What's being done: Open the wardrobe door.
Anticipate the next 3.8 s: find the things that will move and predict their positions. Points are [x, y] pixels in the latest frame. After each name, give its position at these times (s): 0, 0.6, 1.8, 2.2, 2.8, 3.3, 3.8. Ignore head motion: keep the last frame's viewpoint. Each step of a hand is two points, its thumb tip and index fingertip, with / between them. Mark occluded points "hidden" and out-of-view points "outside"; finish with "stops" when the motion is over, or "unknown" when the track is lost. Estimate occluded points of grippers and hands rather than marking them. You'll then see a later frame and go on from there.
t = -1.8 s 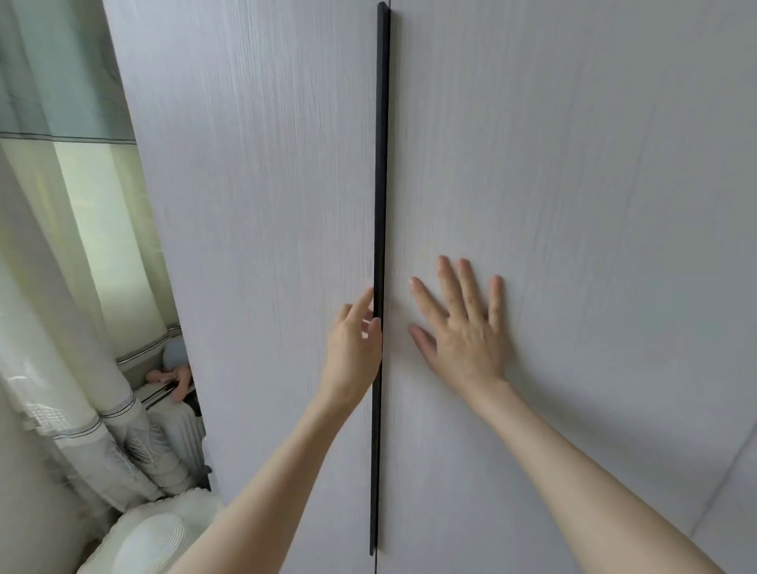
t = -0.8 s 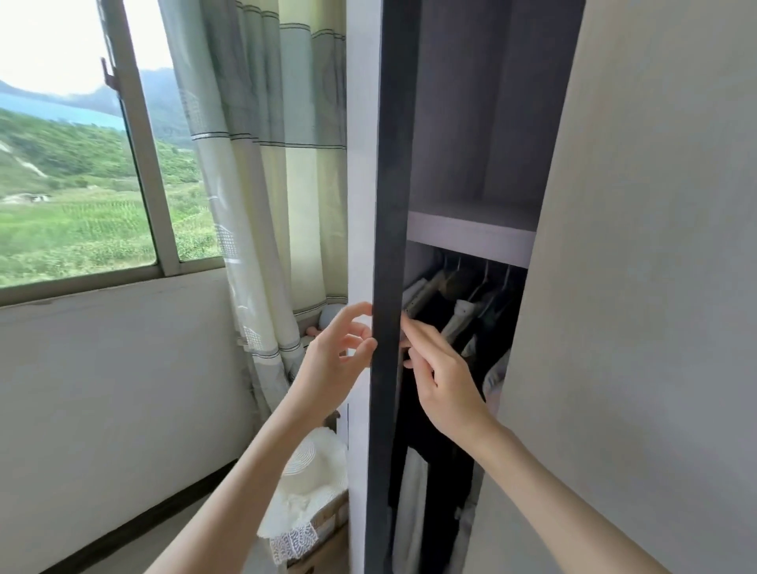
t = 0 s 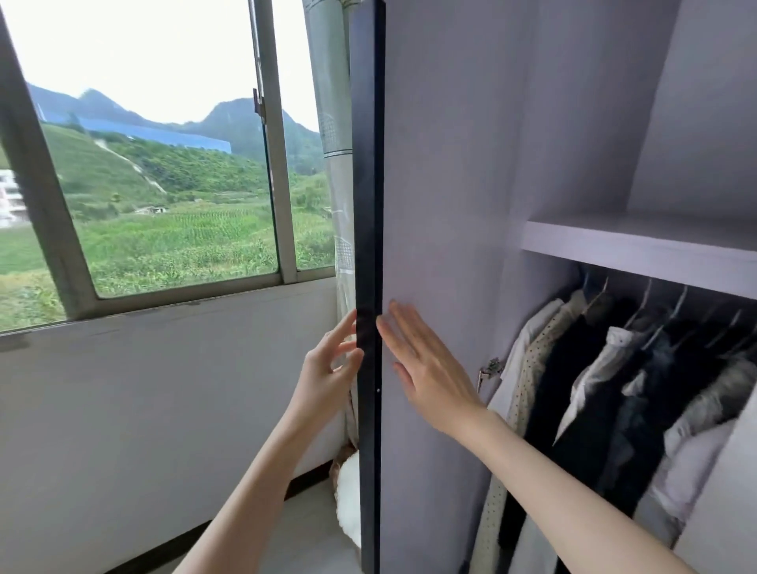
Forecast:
wardrobe door with long black handle: [438, 272] [421, 264] [424, 281] stops
plain wardrobe door without handle: [727, 509] [727, 509] [727, 509] [727, 509] outside outside hidden
left hand: [362, 348]/[360, 304] [328, 339]/[322, 292] outside outside outside outside unknown
right hand: [397, 362]/[383, 309] [357, 333]/[338, 286] outside outside outside outside unknown

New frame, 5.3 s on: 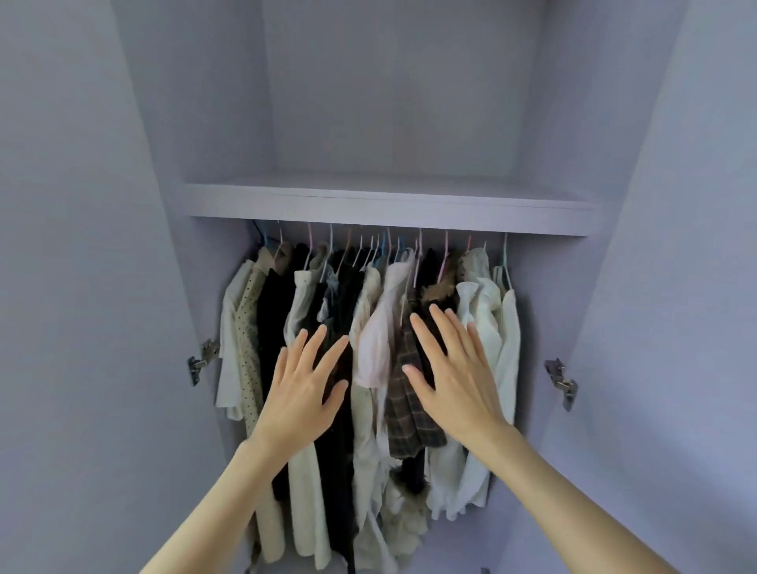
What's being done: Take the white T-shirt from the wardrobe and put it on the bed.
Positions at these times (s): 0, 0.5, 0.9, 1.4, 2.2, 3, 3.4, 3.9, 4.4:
white T-shirt with pink lettering on purple hanger: hidden hidden [236, 294] [241, 295] [258, 302] [261, 362] [304, 479] [324, 558] outside
left hand: [341, 381]/[344, 334] [251, 353]/[252, 321] [240, 313]/[224, 291] [239, 311]/[246, 295] [243, 266]/[246, 277] [241, 345]/[240, 356] [236, 478]/[239, 480] outside unknown
right hand: [410, 361]/[417, 316] [300, 342]/[304, 320] [267, 305]/[261, 293] [257, 279]/[259, 288] [279, 282]/[276, 284] [236, 319]/[241, 327] [264, 425]/[264, 426] [265, 531]/[260, 543] outside

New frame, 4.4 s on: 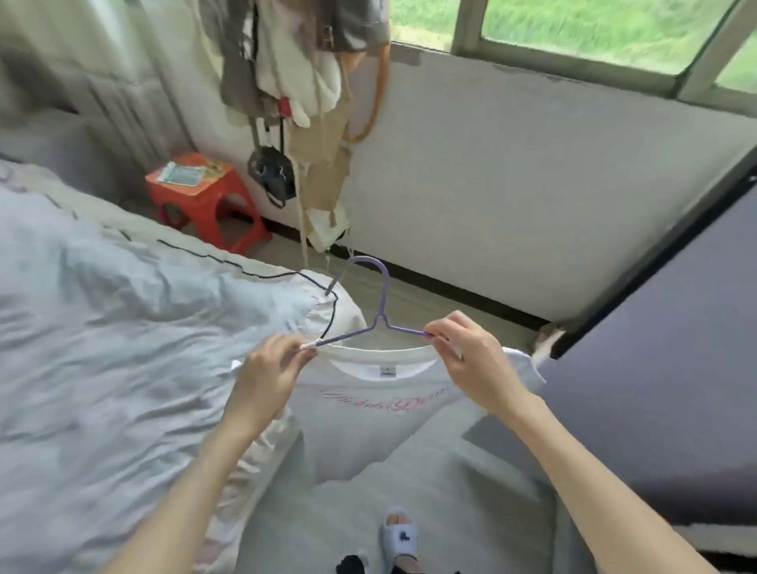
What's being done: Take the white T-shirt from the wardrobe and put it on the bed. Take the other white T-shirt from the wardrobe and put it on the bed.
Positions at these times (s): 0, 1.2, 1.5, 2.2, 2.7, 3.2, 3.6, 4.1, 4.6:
white T-shirt with pink lettering on purple hanger: [378, 408] [126, 319] [124, 317] [126, 323] [131, 325] [131, 325] [131, 325] hidden hidden
left hand: [318, 350]/[306, 353] outside outside [30, 311]/[16, 302] [127, 376]/[127, 381] [153, 341]/[156, 333] [333, 319]/[338, 296] [702, 412]/[713, 385] outside
right hand: [432, 336]/[425, 338] [91, 219]/[111, 221] [90, 235]/[106, 237] [93, 252]/[91, 244] [180, 330]/[169, 313] [230, 315]/[233, 290] [388, 317]/[409, 300] outside outside

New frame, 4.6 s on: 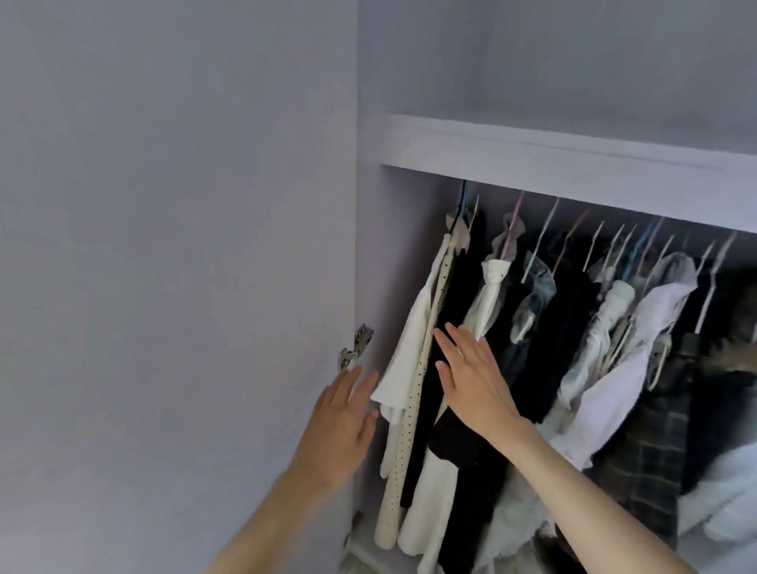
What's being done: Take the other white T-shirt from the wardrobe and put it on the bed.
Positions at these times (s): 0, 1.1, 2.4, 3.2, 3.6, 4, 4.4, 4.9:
white T-shirt with three bears on dark hanger: [408, 355] [432, 345] [408, 441] outside outside outside hidden hidden
left hand: [378, 402]/[377, 363] [445, 251]/[439, 259] [405, 380]/[404, 389] outside/[320, 558] outside unknown
right hand: [440, 358]/[439, 326] [483, 313]/[482, 300] [408, 301]/[409, 304] [455, 524]/[512, 552] outside outside unknown

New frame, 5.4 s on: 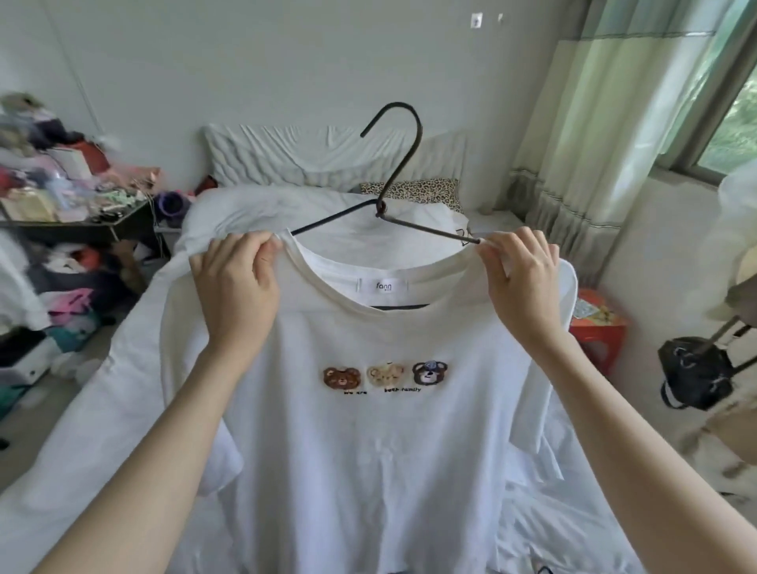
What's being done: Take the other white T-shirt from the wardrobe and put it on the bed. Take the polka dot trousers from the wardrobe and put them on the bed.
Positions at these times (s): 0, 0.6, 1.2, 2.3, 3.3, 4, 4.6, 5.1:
white T-shirt with three bears on dark hanger: [373, 426] [370, 370] [366, 380] [382, 435] stops
left hand: [265, 236]/[267, 242] [319, 279]/[316, 287] [330, 304]/[326, 307] [340, 472]/[343, 459] outside unknown
right hand: [488, 240]/[486, 246] [413, 286]/[414, 291] [400, 301]/[401, 305] [375, 472]/[385, 460] outside unknown

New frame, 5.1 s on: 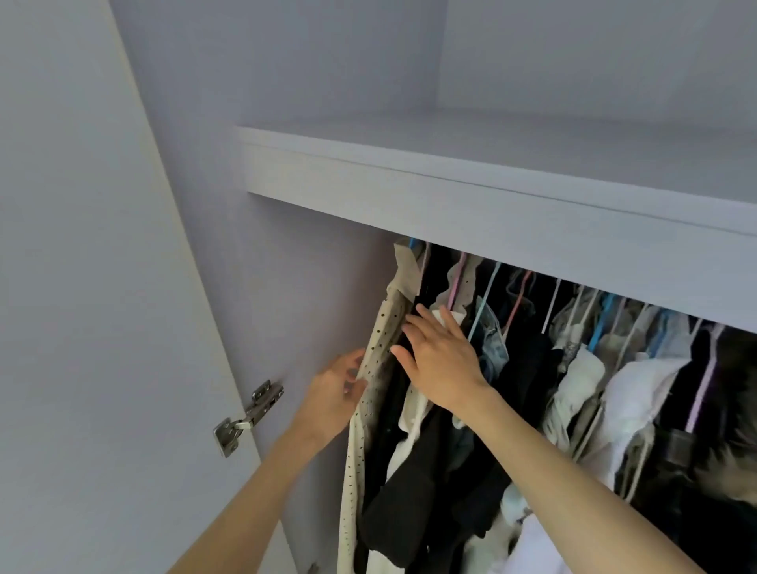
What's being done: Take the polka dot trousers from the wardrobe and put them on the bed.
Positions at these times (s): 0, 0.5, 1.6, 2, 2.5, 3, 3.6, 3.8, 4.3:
cream polka dot trousers on blue hanger: [367, 396] [362, 415] [290, 537] outside outside outside hidden hidden hidden
left hand: [362, 378]/[368, 349] [381, 303]/[377, 308] outside outside unknown
right hand: [394, 343]/[405, 325] [435, 352]/[438, 341] [255, 459]/[248, 451] outside outside unknown

